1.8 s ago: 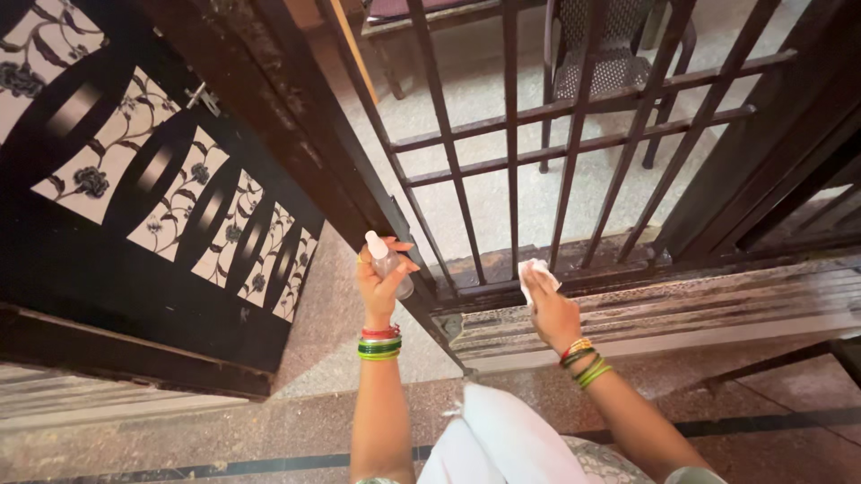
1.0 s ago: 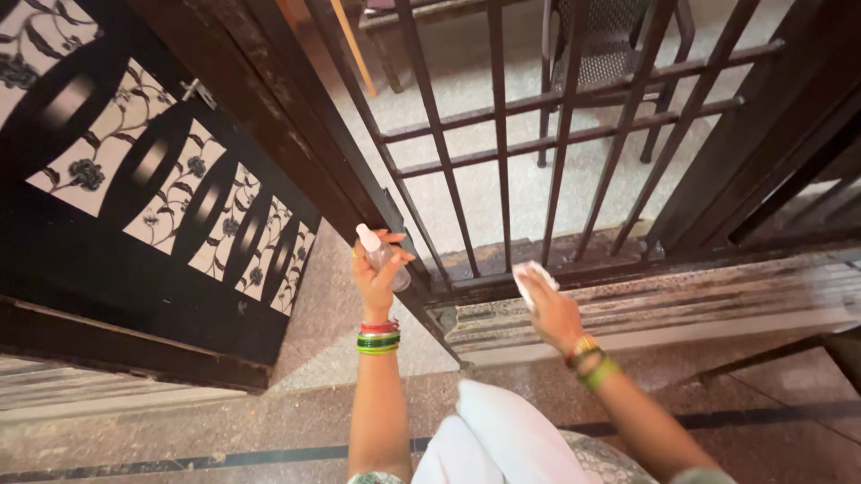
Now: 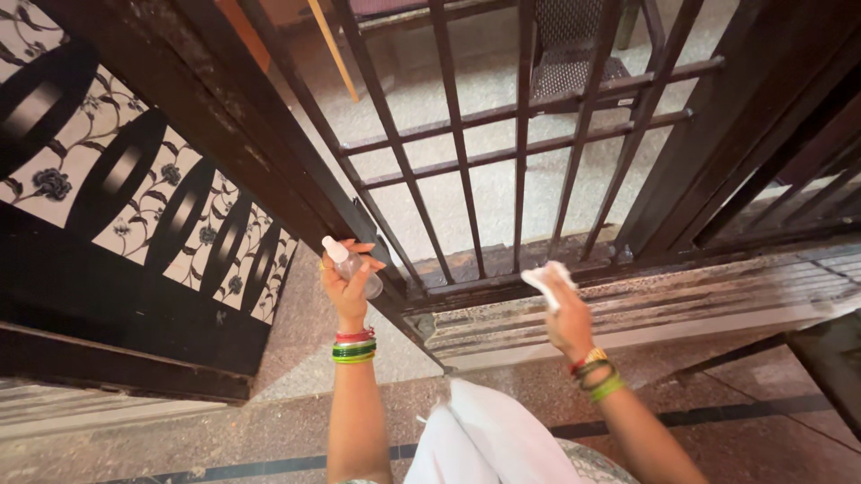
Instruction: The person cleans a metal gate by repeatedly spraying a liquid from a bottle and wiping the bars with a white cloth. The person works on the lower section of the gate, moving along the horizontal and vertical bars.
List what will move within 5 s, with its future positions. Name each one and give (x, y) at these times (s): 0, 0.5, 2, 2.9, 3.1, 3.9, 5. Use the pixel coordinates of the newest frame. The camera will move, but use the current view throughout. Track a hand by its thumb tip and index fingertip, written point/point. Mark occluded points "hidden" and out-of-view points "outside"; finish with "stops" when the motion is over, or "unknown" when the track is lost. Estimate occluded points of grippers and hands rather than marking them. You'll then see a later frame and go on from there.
small clear spray bottle: (351, 266) (370, 264) (545, 316) (641, 267) (653, 267) (676, 195) (438, 250)
white cloth: (549, 281) (568, 254) (545, 280) (493, 292) (482, 286) (496, 279) (433, 339)
left hand: (364, 264)/(349, 243) (384, 259)/(365, 242) (533, 308)/(538, 287) (485, 299)/(485, 292) (477, 292)/(474, 285) (488, 289)/(478, 283) (419, 332)/(415, 328)
right hand: (558, 297)/(532, 273) (561, 277)/(552, 251) (540, 329)/(547, 303) (625, 251)/(669, 216) (642, 250)/(677, 216) (651, 185)/(690, 150) (432, 247)/(420, 218)

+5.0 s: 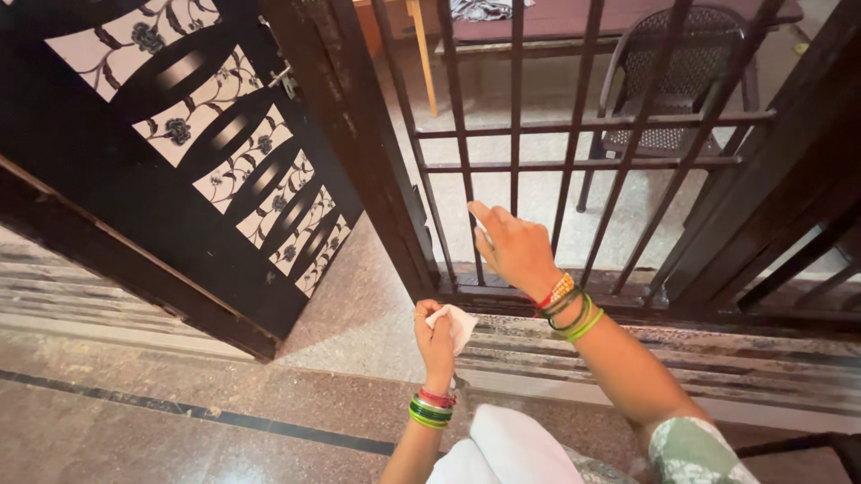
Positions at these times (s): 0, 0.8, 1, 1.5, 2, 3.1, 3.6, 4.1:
small clear spray bottle: (482, 235) (448, 269) (458, 312) (566, 347) (657, 366) (788, 281) (760, 312) (660, 307)
white cloth: (455, 327) (428, 325) (419, 320) (429, 316) (460, 315) (486, 319) (486, 321) (489, 327)
left hand: (444, 316)/(441, 311) (418, 315)/(414, 311) (408, 310)/(405, 308) (418, 307)/(415, 303) (449, 307)/(447, 300) (475, 311)/(472, 306) stops
right hand: (477, 232)/(473, 202) (442, 270)/(436, 247) (455, 314)/(452, 292) (556, 340)/(568, 320) (647, 358)/(663, 340) (786, 253)/(838, 242) (765, 284)/(801, 276) (649, 289)/(669, 270)

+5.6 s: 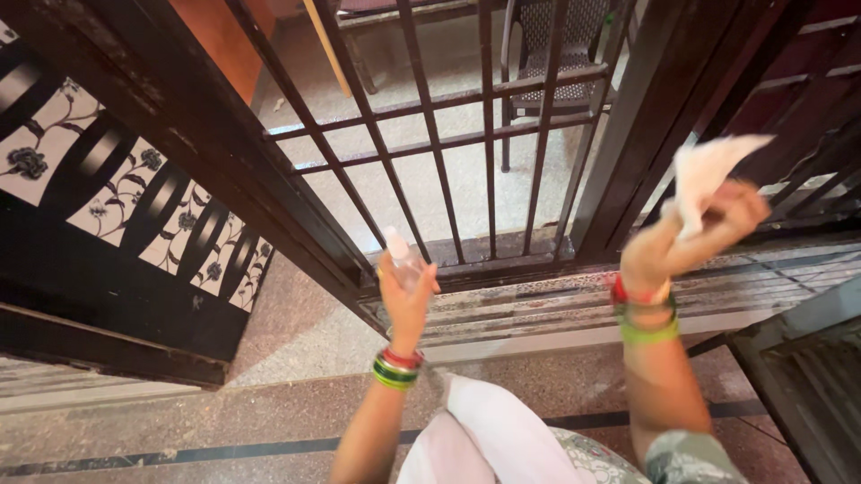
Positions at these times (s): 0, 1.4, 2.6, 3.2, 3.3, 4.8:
small clear spray bottle: (404, 262) (351, 165) (355, 164) (357, 164) stops
white cloth: (709, 172) (565, 235) (576, 254) (566, 239) (568, 233) (535, 217)
left hand: (433, 266)/(406, 245) (384, 169)/(351, 149) (388, 169)/(355, 151) (387, 170)/(357, 152) (388, 170)/(353, 151) (393, 165)/(362, 146)
right hand: (672, 203)/(701, 191) (562, 234)/(572, 214) (582, 261)/(587, 241) (563, 229)/(574, 206) (561, 224)/(574, 201) (525, 203)/(529, 207)

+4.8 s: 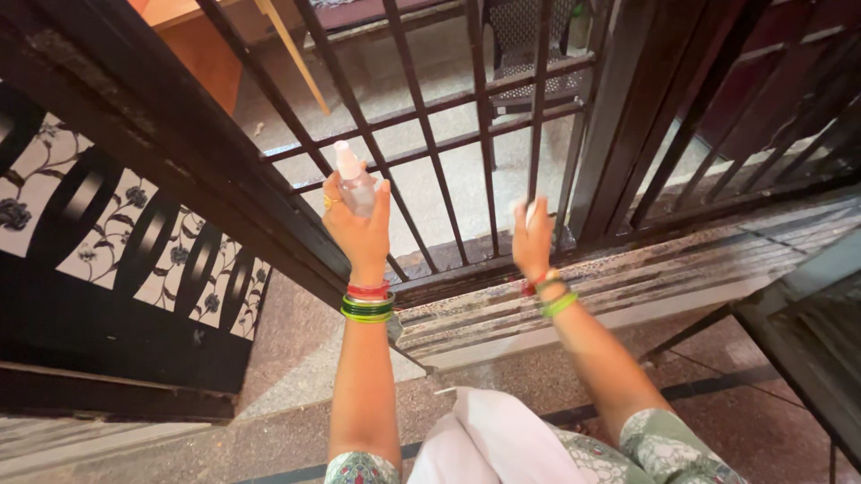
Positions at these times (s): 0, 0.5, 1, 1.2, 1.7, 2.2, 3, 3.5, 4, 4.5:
small clear spray bottle: (355, 181) (357, 180) (359, 184) (353, 180) (349, 186) (342, 185) (346, 182) (381, 178) (376, 185) (374, 185)
white cloth: (529, 214) (711, 84) (586, 242) (556, 267) (566, 242) (564, 241) (565, 259) (515, 254) (471, 250) (430, 261)
left hand: (385, 180)/(353, 165) (386, 181)/(354, 167) (390, 180)/(356, 165) (384, 178)/(349, 164) (382, 182)/(344, 168) (377, 181)/(339, 167) (375, 188)/(340, 174) (401, 193)/(368, 163) (398, 199)/(366, 170) (396, 200)/(365, 172)
right hand: (518, 202)/(522, 205) (699, 108)/(722, 73) (589, 259)/(583, 227) (568, 283)/(563, 252) (570, 261)/(560, 232) (560, 260)/(554, 232) (559, 282)/(562, 259) (402, 304)/(393, 287) (469, 264)/(467, 254) (404, 288)/(407, 260)

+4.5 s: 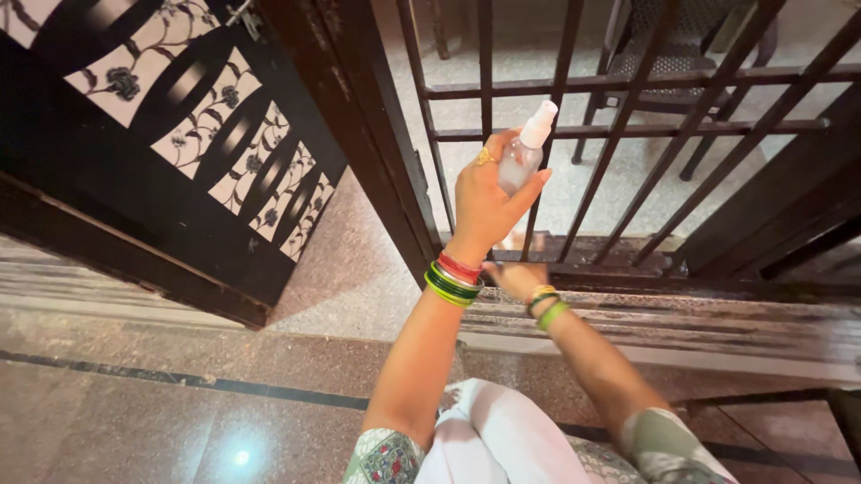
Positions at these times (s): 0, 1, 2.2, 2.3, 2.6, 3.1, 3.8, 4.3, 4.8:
small clear spray bottle: (526, 149) (510, 149) (510, 142) (509, 145) (509, 144) (513, 144) (523, 148) (541, 156) (530, 149)
white cloth: (522, 243) (654, 261) (598, 285) (592, 278) (577, 261) (575, 272) (643, 189) (569, 264) (733, 129)
right hand: (486, 263)/(497, 235) (646, 272)/(647, 245) (599, 299)/(593, 275) (593, 300)/(586, 279) (580, 283)/(569, 261) (565, 291)/(559, 267) (616, 223)/(631, 186) (564, 285)/(562, 249) (691, 165)/(724, 131)

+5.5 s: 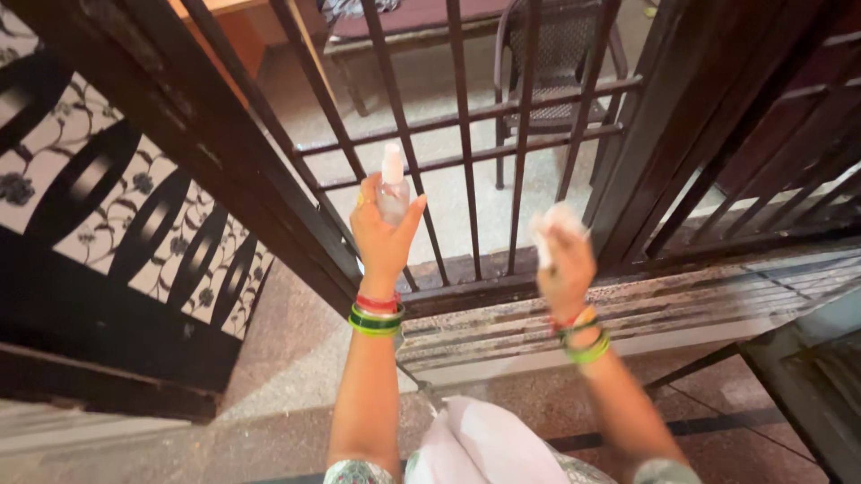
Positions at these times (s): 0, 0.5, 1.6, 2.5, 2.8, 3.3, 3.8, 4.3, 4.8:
small clear spray bottle: (393, 186) (392, 187) (300, 289) (287, 297) (287, 303) (279, 315) (280, 326) (279, 325) (286, 317)
white cloth: (554, 230) (557, 217) (436, 278) (413, 288) (377, 251) (366, 267) (337, 230) (367, 263) (373, 258)
left hand: (424, 199)/(388, 178) (423, 201)/(387, 179) (329, 285)/(304, 274) (314, 298)/(291, 279) (316, 305)/(292, 283) (309, 316)/(276, 290) (307, 327)/(275, 299) (308, 328)/(288, 304) (314, 321)/(294, 298)
right hand: (550, 246)/(544, 227) (555, 233)/(548, 210) (443, 285)/(428, 275) (414, 299)/(401, 290) (391, 274)/(367, 262) (371, 280)/(360, 264) (337, 244)/(336, 217) (367, 268)/(375, 240) (362, 263)/(359, 250)

